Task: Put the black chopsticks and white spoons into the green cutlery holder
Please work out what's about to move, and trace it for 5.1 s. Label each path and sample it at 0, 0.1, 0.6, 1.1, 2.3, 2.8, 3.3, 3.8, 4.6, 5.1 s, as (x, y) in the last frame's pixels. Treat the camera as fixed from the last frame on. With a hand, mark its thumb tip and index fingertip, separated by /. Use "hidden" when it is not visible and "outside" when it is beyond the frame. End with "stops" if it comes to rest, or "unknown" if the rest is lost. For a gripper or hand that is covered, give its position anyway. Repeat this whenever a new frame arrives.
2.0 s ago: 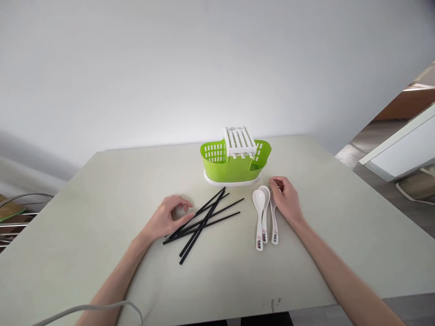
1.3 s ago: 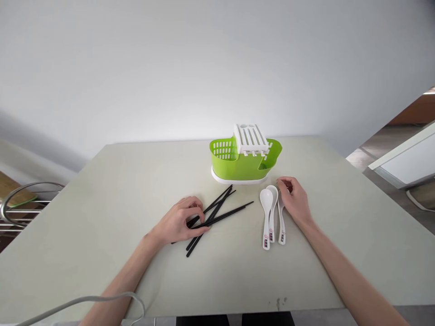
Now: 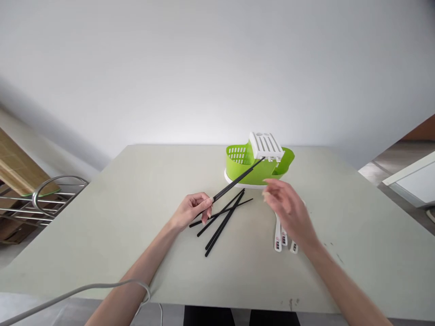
pair of black chopsticks: (231, 186) (239, 191) (245, 203) (235, 208) (239, 192) (250, 111) (232, 146) stops
left hand: (214, 200)/(208, 211) (217, 205)/(210, 214) (190, 182)/(211, 194) (183, 181)/(209, 195) (209, 196)/(209, 211) (196, 188)/(206, 197) (197, 188)/(206, 199) (199, 187)/(207, 199) (211, 199)/(209, 202) (217, 217)/(216, 212)
right hand: (266, 194)/(263, 184) (247, 200)/(242, 187) (249, 195)/(238, 205) (226, 202)/(218, 213) (260, 182)/(260, 190) (258, 91)/(262, 101) (230, 132)/(236, 137) (231, 130)/(236, 134) (238, 146)/(233, 141) (303, 244)/(286, 239)

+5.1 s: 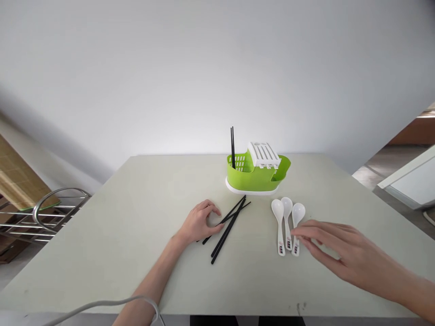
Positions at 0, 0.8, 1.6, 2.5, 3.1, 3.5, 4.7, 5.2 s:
pair of black chopsticks: (224, 220) (222, 208) (208, 184) (195, 190) (197, 190) (202, 191) (228, 221) (237, 222)
left hand: (222, 223)/(221, 218) (214, 210)/(211, 214) (205, 192)/(207, 203) (198, 192)/(202, 197) (202, 194)/(209, 198) (208, 197)/(220, 195) (215, 200)/(225, 210) (218, 202)/(225, 212)
right hand: (305, 244)/(289, 240) (343, 243)/(339, 237) (342, 240)/(339, 239) (271, 246)/(266, 244) (210, 223)/(202, 225) (211, 224)/(203, 222) (254, 254)/(255, 274) (272, 249)/(260, 251)

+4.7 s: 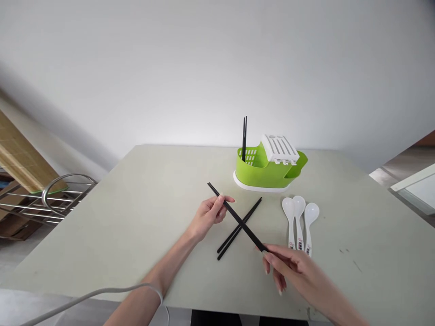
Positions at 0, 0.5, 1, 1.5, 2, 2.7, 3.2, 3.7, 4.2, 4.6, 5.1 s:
pair of black chopsticks: (237, 217) (246, 219) (222, 191) (221, 136) (239, 138) (241, 139) stops
pair of black chopsticks: (239, 227) (239, 227) (239, 227) (239, 227) (239, 227) (239, 227) (239, 227) (241, 207) (236, 204) (246, 223) (240, 223)
left hand: (224, 194)/(233, 205) (227, 197)/(233, 207) (205, 179)/(210, 185) (214, 120)/(216, 134) (241, 127)/(238, 141) (244, 136)/(235, 139) (245, 226)/(237, 215) (237, 213)/(234, 219) (241, 209)/(240, 211) (252, 224)/(252, 231) (252, 227)/(251, 236)
right hand: (265, 254)/(264, 273) (285, 250)/(269, 250) (360, 238)/(352, 236) (350, 236)/(341, 234) (348, 236)/(335, 234) (348, 234)/(335, 234) (346, 236)/(333, 234) (345, 237)/(333, 235) (322, 251)/(304, 242) (268, 246)/(258, 261) (269, 250)/(263, 263)

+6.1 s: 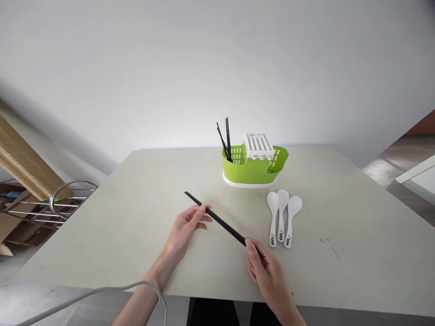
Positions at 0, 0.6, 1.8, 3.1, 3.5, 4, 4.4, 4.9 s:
pair of black chopsticks: (217, 219) (221, 208) (225, 141) (215, 144) stops
white soup spoon: (273, 216) (273, 216) (273, 216) (273, 216) (270, 218) (277, 231) (278, 229) (254, 220)
left hand: (206, 206)/(212, 211) (209, 191)/(209, 197) (223, 140)/(220, 146) (204, 188)/(206, 195) (205, 191)/(207, 197) stops
right hand: (247, 244)/(240, 252) (246, 244)/(236, 247) (240, 249)/(228, 253) (270, 202)/(271, 192) (266, 200)/(266, 196) (262, 202)/(261, 194) (269, 206)/(267, 195) (243, 200)/(251, 203)

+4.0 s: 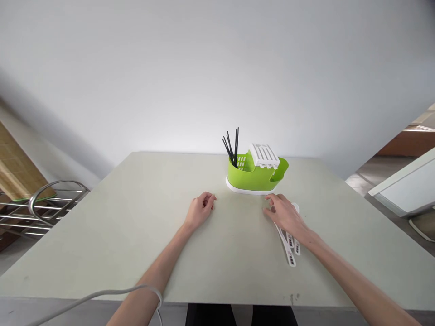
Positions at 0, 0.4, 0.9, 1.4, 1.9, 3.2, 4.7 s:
white soup spoon: (282, 236) (284, 234) (265, 224) (244, 151) (231, 160) stops
white soup spoon: (297, 231) (297, 231) (297, 231) (297, 231) (297, 231) (294, 223) (239, 161)
right hand: (266, 208)/(265, 200) (274, 211)/(271, 202) (254, 204)/(260, 208) (239, 137)/(239, 139) (231, 159)/(230, 159) (290, 203)/(294, 210) (240, 155)/(237, 158)

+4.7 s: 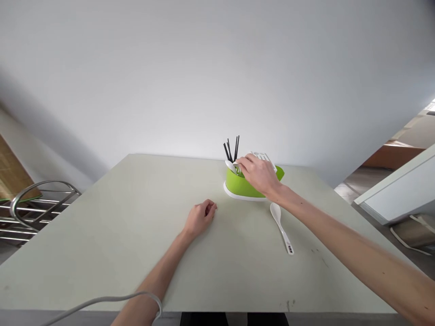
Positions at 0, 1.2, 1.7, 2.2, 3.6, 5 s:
white soup spoon: (281, 226) (280, 225) (267, 218) (255, 164) (245, 174) (246, 174)
right hand: (240, 163)/(237, 165) (272, 210)/(275, 207) (257, 201)/(265, 207) (254, 159)/(251, 161) (235, 176)/(239, 169) (255, 220)/(247, 222)

